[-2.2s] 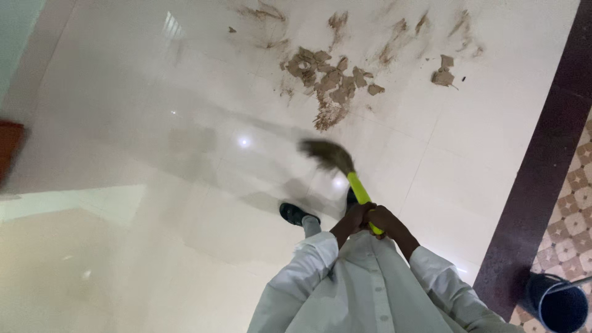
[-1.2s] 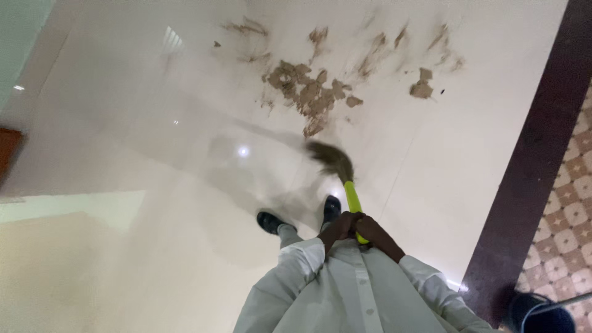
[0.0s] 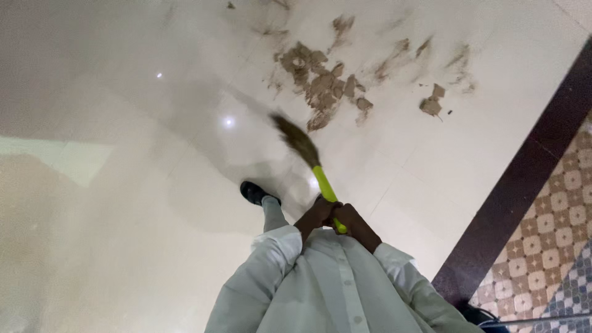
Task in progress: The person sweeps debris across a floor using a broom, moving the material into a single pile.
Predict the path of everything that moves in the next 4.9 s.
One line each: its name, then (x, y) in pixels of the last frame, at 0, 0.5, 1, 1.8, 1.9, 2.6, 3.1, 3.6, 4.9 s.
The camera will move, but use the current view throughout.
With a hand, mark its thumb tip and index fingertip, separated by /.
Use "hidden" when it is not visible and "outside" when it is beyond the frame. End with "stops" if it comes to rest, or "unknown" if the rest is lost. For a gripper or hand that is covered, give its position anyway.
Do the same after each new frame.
grass broom with neon green handle: (317, 169) (299, 136) (247, 142) (187, 124) (187, 126) (254, 52) (205, 81) (246, 72) (165, 28)
left hand: (340, 202)/(336, 202) (322, 186)/(314, 179) (275, 171)/(271, 173) (230, 160)/(226, 159) (228, 153)/(227, 153) (260, 112)/(258, 110) (244, 112)/(250, 119) (246, 120)/(242, 128) (161, 71)/(161, 74)
right hand: (331, 214)/(331, 219) (308, 196)/(310, 189) (264, 181)/(262, 187) (224, 166)/(221, 165) (221, 161)/(216, 161) (249, 116)/(248, 111) (241, 122)/(237, 119) (227, 120)/(224, 122) (141, 70)/(136, 71)

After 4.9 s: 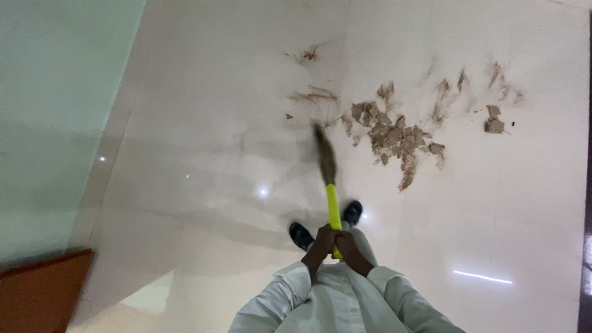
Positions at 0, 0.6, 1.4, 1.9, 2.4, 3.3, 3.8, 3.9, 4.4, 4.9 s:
grass broom with neon green handle: (331, 189) (254, 170) (316, 127) (259, 141) (325, 143) (312, 176) (279, 124) (266, 126) (293, 102) (288, 53)
left hand: (345, 228)/(340, 227) (293, 204)/(292, 202) (310, 175)/(308, 172) (296, 171)/(292, 170) (329, 183)/(329, 183) (328, 207)/(332, 212) (310, 182)/(313, 187) (305, 162)/(306, 166) (304, 131)/(302, 136) (297, 99)/(292, 100)
right hand: (331, 234)/(326, 236) (286, 211)/(281, 208) (301, 176)/(300, 170) (291, 181)/(287, 179) (316, 190)/(314, 189) (316, 217)/(314, 219) (311, 187)/(307, 186) (298, 173)/(294, 177) (296, 132)/(291, 137) (286, 106)/(286, 105)

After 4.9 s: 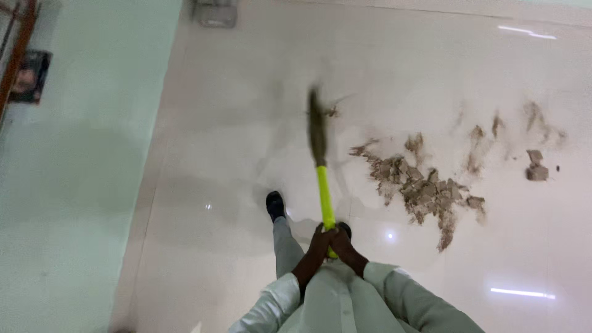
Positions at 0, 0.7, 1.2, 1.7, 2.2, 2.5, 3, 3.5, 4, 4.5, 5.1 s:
grass broom with neon green handle: (322, 170) (308, 168) (285, 119) (220, 136) (304, 107) (306, 78) (256, 71) (299, 78) (219, 19) (222, 25) outside
left hand: (339, 228)/(330, 218) (308, 203)/(306, 210) (279, 179)/(282, 172) (245, 158)/(247, 165) (288, 139)/(288, 143) (277, 114)/(281, 106) (270, 102)/(270, 109) (264, 100)/(267, 106) (226, 51)/(225, 62) (220, 45)/(221, 56) (212, 20)/(216, 35)
right hand: (326, 230)/(325, 226) (292, 201)/(289, 203) (269, 173)/(270, 174) (237, 164)/(236, 168) (277, 140)/(273, 143) (267, 112)/(269, 116) (255, 104)/(251, 108) (241, 97)/(249, 95) (213, 52)/(210, 57) (209, 55)/(212, 55) (205, 23)/(203, 24)

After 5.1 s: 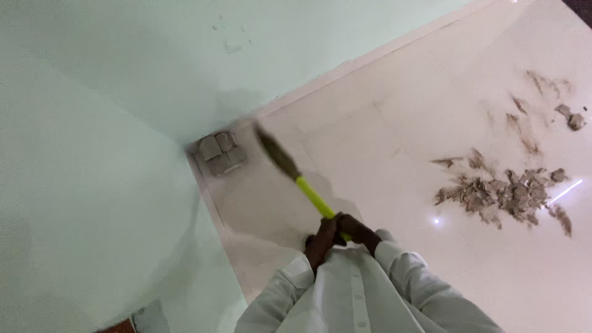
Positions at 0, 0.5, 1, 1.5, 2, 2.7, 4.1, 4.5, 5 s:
grass broom with neon green handle: (301, 181) (338, 178) (305, 138) (387, 137) (370, 115) (431, 81) (402, 70) (461, 113) (463, 99)
left hand: (341, 211)/(342, 218) (346, 212)/(355, 218) (346, 182)/(344, 167) (375, 166)/(375, 177) (388, 151)/(386, 161) (404, 110)/(402, 117) (405, 104)/(398, 113) (434, 127)/(429, 134) (468, 139)/(459, 148)
right hand: (337, 218)/(334, 220) (329, 220)/(327, 219) (335, 178)/(331, 184) (366, 164)/(358, 169) (377, 152)/(373, 156) (390, 110)/(391, 113) (396, 102)/(393, 103) (422, 122)/(416, 125) (451, 136)/(450, 137)

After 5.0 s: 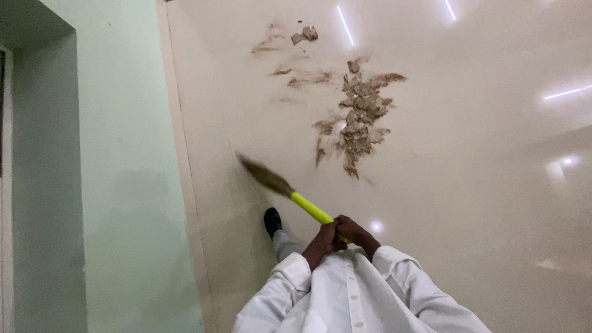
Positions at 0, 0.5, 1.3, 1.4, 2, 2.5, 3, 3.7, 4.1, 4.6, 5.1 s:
grass broom with neon green handle: (294, 196) (347, 179) (398, 227) (386, 229) (375, 169) (408, 217) (428, 206) (348, 179) (370, 181) (387, 181) (377, 213)
left hand: (342, 213)/(347, 221) (371, 213)/(370, 220) (360, 248)/(359, 240) (355, 253)/(354, 249) (355, 230)/(345, 210) (385, 247)/(383, 244) (391, 253)/(384, 238) (345, 234)/(338, 228) (353, 237)/(341, 219) (365, 240)/(359, 219) (363, 245)/(358, 243)
right hand: (333, 226)/(330, 219) (359, 220)/(359, 218) (359, 222)/(356, 223) (351, 225)/(348, 227) (348, 199)/(348, 201) (378, 228)/(373, 231) (388, 230)/(386, 232) (330, 209)/(328, 214) (344, 211)/(344, 215) (358, 211)/(364, 214) (354, 219)/(351, 227)

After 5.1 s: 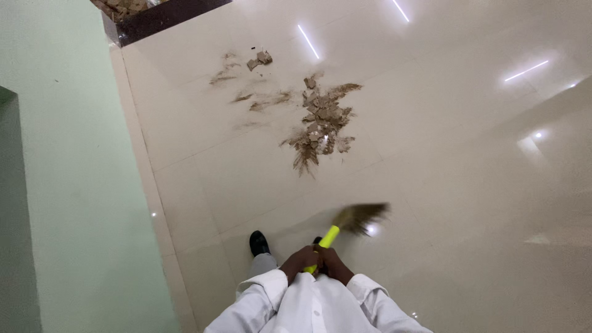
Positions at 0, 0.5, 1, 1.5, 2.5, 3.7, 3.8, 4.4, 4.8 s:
grass broom with neon green handle: (334, 230) (329, 190) (312, 214) (332, 198) (305, 179) (329, 150) (328, 141) (307, 147) (333, 123)
left hand: (324, 265)/(321, 263) (315, 250)/(310, 233) (316, 256)/(312, 252) (315, 252)/(307, 229) (317, 250)/(322, 258) (364, 170)/(351, 173) (365, 165)/(351, 168) (338, 147)/(341, 152) (369, 137)/(368, 140)
right hand: (311, 240)/(310, 249) (304, 226)/(309, 227) (298, 238)/(301, 244) (302, 228)/(302, 234) (309, 240)/(320, 223) (362, 184)/(361, 184) (362, 178)/(361, 177) (340, 156)/(342, 160) (375, 148)/(367, 146)

